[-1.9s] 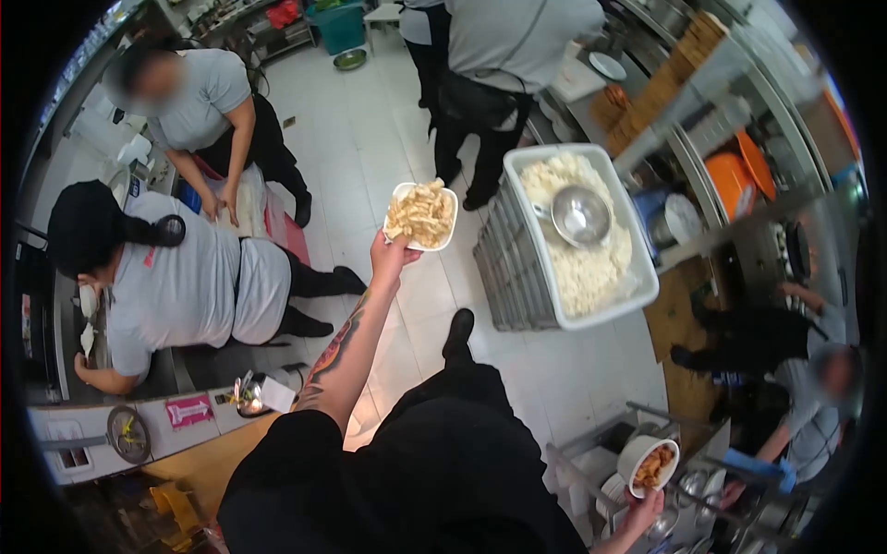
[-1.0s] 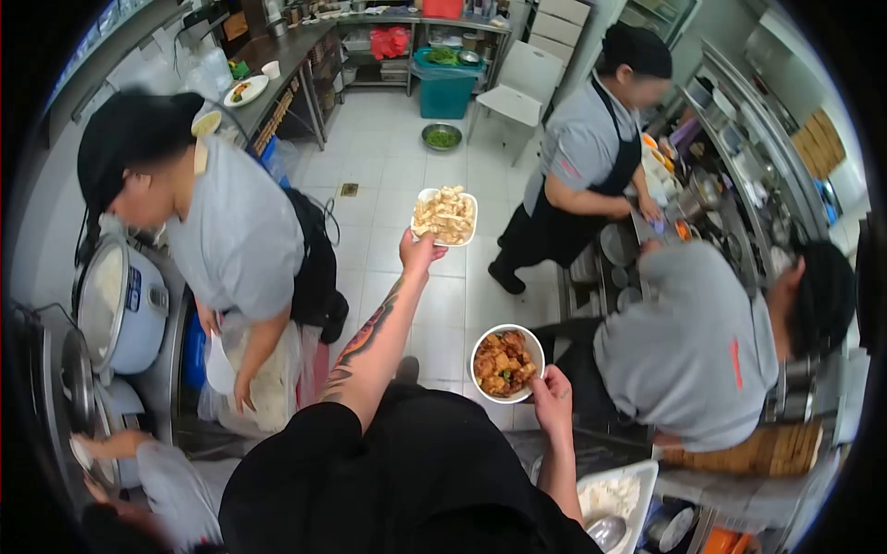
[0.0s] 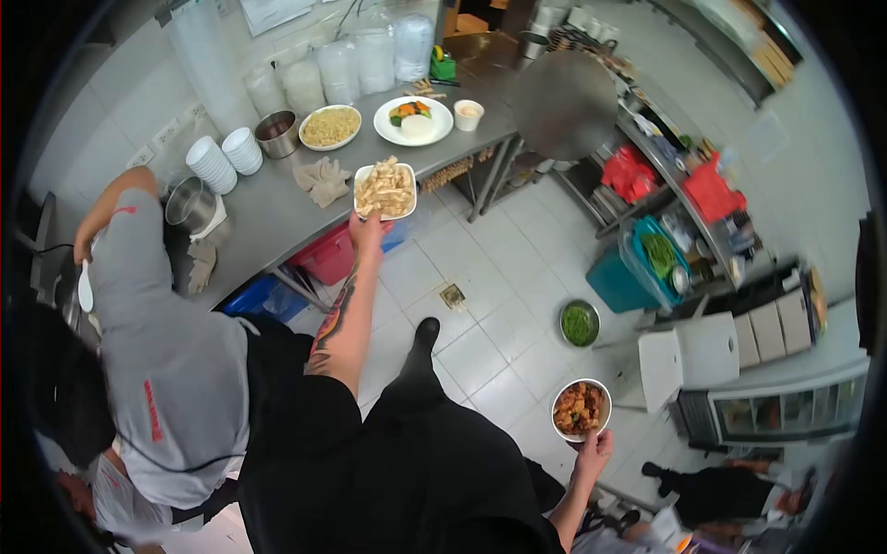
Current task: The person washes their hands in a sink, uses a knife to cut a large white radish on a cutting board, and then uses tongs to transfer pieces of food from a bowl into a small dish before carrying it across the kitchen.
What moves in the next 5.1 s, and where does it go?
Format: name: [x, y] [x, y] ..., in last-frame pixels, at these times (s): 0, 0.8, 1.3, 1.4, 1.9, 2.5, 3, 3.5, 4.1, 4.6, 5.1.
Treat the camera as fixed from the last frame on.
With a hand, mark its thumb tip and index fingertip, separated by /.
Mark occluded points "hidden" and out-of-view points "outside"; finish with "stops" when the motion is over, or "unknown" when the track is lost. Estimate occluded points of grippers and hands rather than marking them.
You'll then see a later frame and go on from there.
square white dish of pale food strips: [385, 191] [319, 179] [319, 179] [319, 179] [319, 179] hidden hidden hidden hidden hidden hidden
round white tub of brown fried food: [581, 410] [412, 181] [366, 160] [366, 160] [366, 160] hidden hidden hidden hidden hidden hidden
left hand: [376, 208]/[368, 200] [320, 194]/[307, 201] [427, 419]/[418, 425] [435, 451]/[427, 455] outside outside outside outside outside outside outside
right hand: [587, 427]/[587, 435] [433, 175]/[431, 176] [396, 195]/[394, 197] [407, 224]/[405, 225] [395, 408]/[395, 411] outside outside unknown

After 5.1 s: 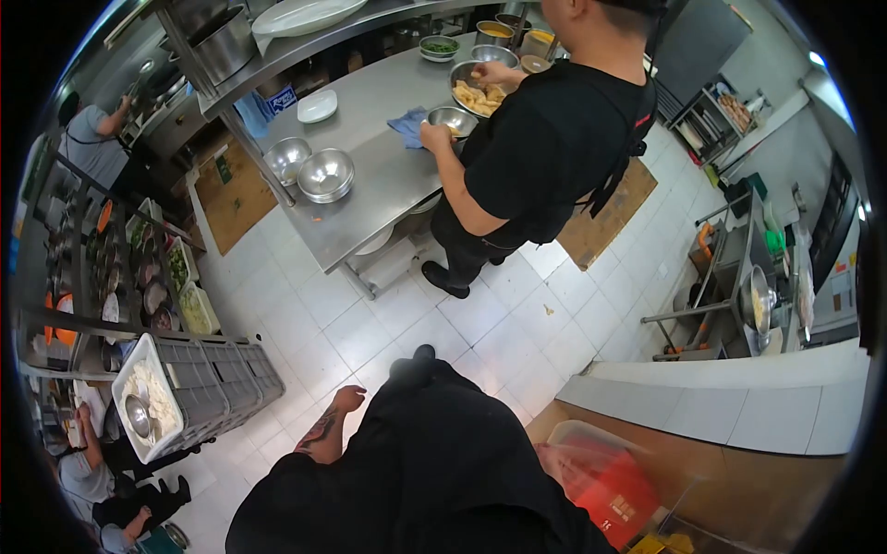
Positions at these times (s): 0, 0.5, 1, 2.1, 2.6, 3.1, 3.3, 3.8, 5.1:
small steel bowl with white residue: hidden hidden hidden [583, 40] [583, 40] [583, 40] [583, 40] [583, 40] [711, 208]
left hand: [362, 393]/[365, 388] [370, 325]/[376, 319] [385, 355]/[386, 346] [523, 308]/[515, 307] [569, 228]/[563, 227] [613, 156]/[610, 156] [620, 117]/[619, 116] [590, 63]/[582, 64] [712, 210]/[711, 211]
right hand: [535, 441]/[534, 438] [531, 436]/[529, 430] [543, 425]/[540, 427] [623, 387]/[623, 391] [665, 289]/[662, 292] [683, 199]/[681, 198] [673, 177]/[670, 176] [671, 152]/[670, 154] [636, 112]/[636, 113]

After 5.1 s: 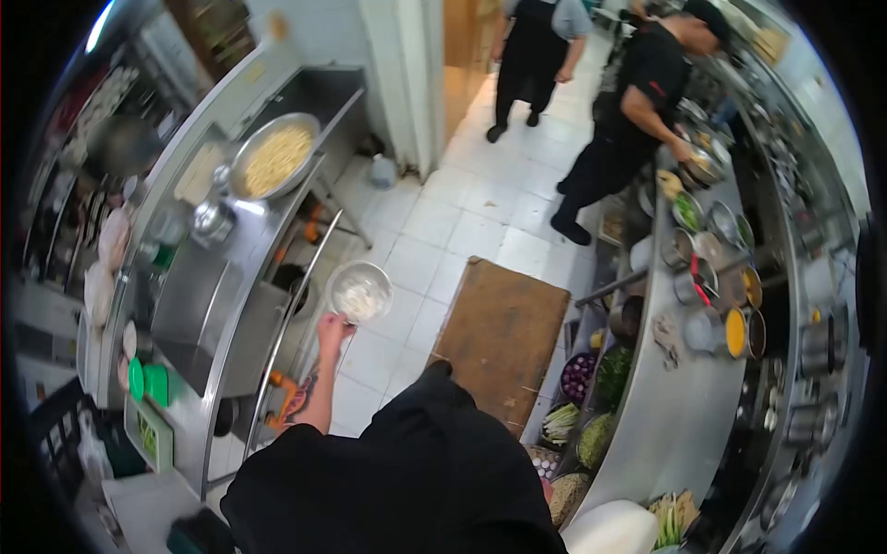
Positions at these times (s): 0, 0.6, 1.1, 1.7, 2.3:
small steel bowl with white residue: [359, 292] [212, 320] hidden hidden hidden
crumpled grey cloth: [665, 342] [665, 342] [665, 342] [674, 348] [663, 448]
left hand: [342, 312]/[342, 314] [239, 308]/[244, 312] [490, 363]/[485, 355] [675, 354]/[681, 348] [667, 438]/[674, 436]
right hand: [532, 471]/[528, 472] [533, 467]/[530, 466] [511, 514]/[510, 512] [492, 527]/[490, 523] [616, 475]/[616, 476]

